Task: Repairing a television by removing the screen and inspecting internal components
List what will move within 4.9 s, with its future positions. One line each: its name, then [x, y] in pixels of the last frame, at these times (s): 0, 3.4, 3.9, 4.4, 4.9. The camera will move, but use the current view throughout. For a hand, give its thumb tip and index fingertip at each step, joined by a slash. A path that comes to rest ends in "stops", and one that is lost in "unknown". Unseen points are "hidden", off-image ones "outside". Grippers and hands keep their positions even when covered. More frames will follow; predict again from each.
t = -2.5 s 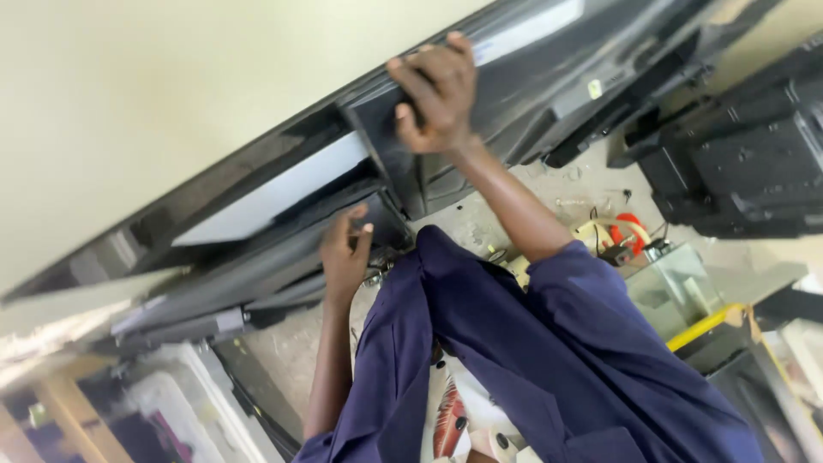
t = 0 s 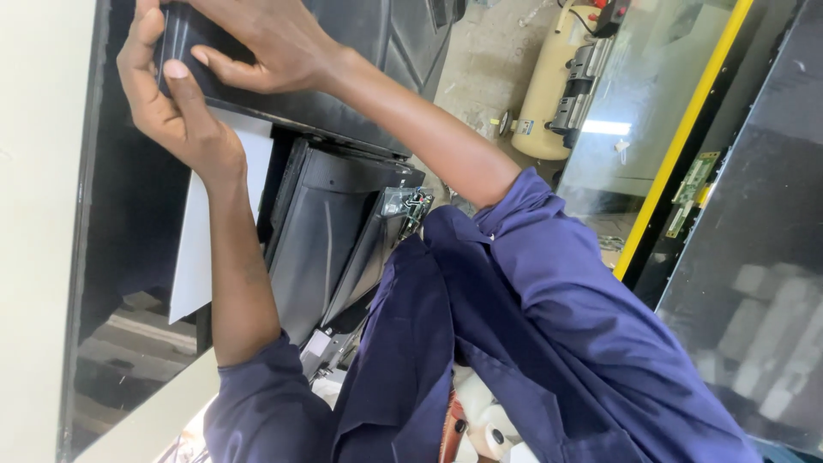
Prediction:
black TV back cover with white tape label: [347, 51] outside outside outside outside
left hand: [167, 66]/[155, 19] outside outside/[147, 9] outside outside
right hand: [196, 48]/outside outside outside [469, 12]/[485, 4] [477, 95]/[484, 89]

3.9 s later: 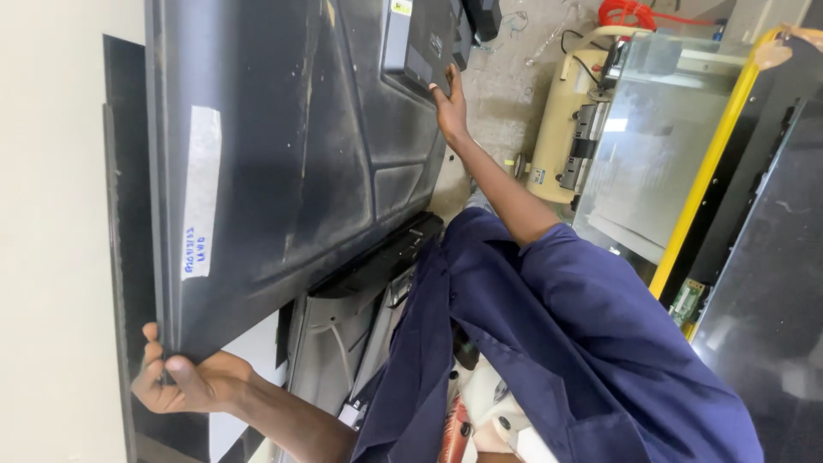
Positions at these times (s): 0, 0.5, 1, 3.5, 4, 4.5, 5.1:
black TV back cover with white tape label: [302, 135] [307, 136] [309, 172] [284, 218] [315, 227] [353, 239] [383, 261]
left hand: [174, 363]/[164, 369] [184, 355]/[166, 361] [202, 340]/[182, 342] unknown
right hand: [432, 82]/[451, 60] [455, 126]/[471, 110] [476, 178]/[484, 167] [354, 259]/[372, 212] [371, 262]/[387, 216] [408, 271]/[421, 219] [425, 278]/[442, 224]

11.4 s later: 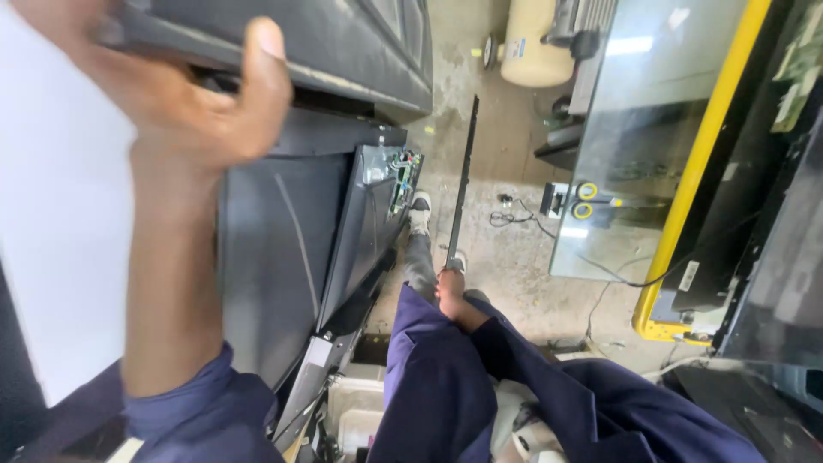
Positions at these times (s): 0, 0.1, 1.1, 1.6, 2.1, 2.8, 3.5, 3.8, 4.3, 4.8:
black TV back cover with white tape label: [321, 45] [331, 4] hidden hidden hidden hidden hidden hidden hidden hidden
long black TV bezel strip: [464, 180] [469, 154] outside outside outside outside outside outside outside outside
left hand: outside/[235, 5] [267, 17]/outside outside outside unknown
right hand: [446, 270]/[443, 275] [433, 264]/[437, 266] [378, 66]/[401, 47] [359, 75]/[372, 7] [282, 33]/outside outside outside outside [435, 9]/[429, 0] outside

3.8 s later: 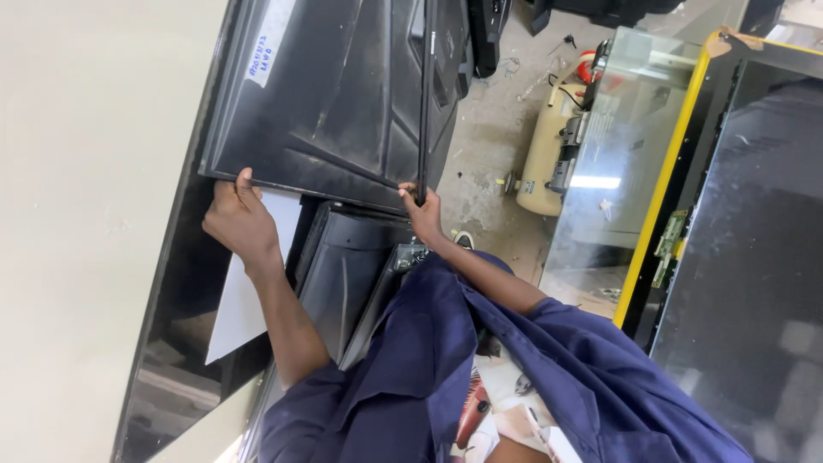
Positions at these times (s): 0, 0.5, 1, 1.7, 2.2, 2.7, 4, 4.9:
black TV back cover with white tape label: [347, 90] [362, 92] outside stops
long black TV bezel strip: [426, 77] [480, 95] [512, 96] outside outside outside [696, 204] [701, 232]
left hand: [248, 168]/[247, 192] [250, 161]/[249, 196] [331, 186]/[334, 208] [585, 55]/[592, 45] outside outside [794, 55]/[764, 69] [793, 84]/[765, 98]
right hand: [401, 188]/[399, 184] [440, 195]/[437, 191] [475, 190]/[472, 185] [586, 137]/[584, 142] [604, 159]/[601, 162] [608, 174]/[608, 169] [621, 394]/[637, 414] [633, 400]/[644, 412]

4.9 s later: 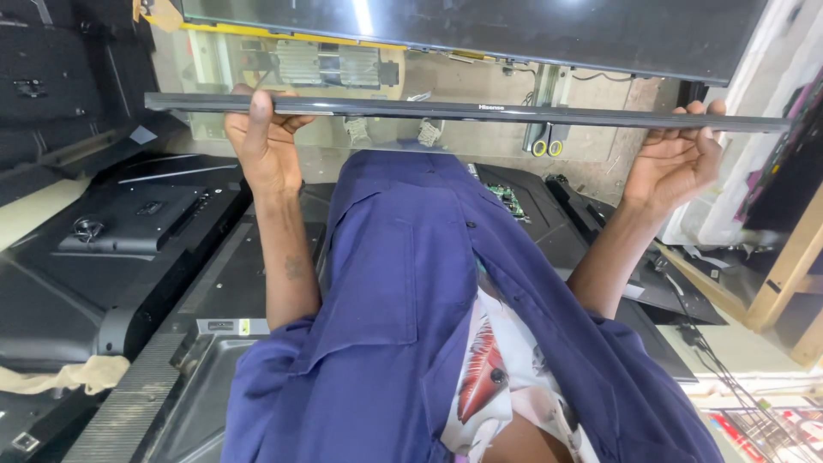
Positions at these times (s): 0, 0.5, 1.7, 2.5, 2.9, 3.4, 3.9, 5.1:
long black TV bezel strip: [469, 111] [440, 108] [462, 95] [437, 72] [442, 71] [445, 66] [464, 68] [475, 63]
left hand: [264, 95]/[283, 98] [221, 80]/[250, 90] [214, 58]/[227, 66] [230, 56]/[239, 69] [227, 51]/[239, 57] [229, 45]/[241, 52] [229, 43]/[235, 47] [230, 36]/[237, 47]
right hand: [700, 131]/[718, 102] [671, 134]/[673, 116] [647, 136]/[651, 128] [643, 104]/[640, 104] [643, 101]/[642, 99] [644, 96]/[640, 99] [639, 97]/[644, 99] [669, 91]/[658, 96]

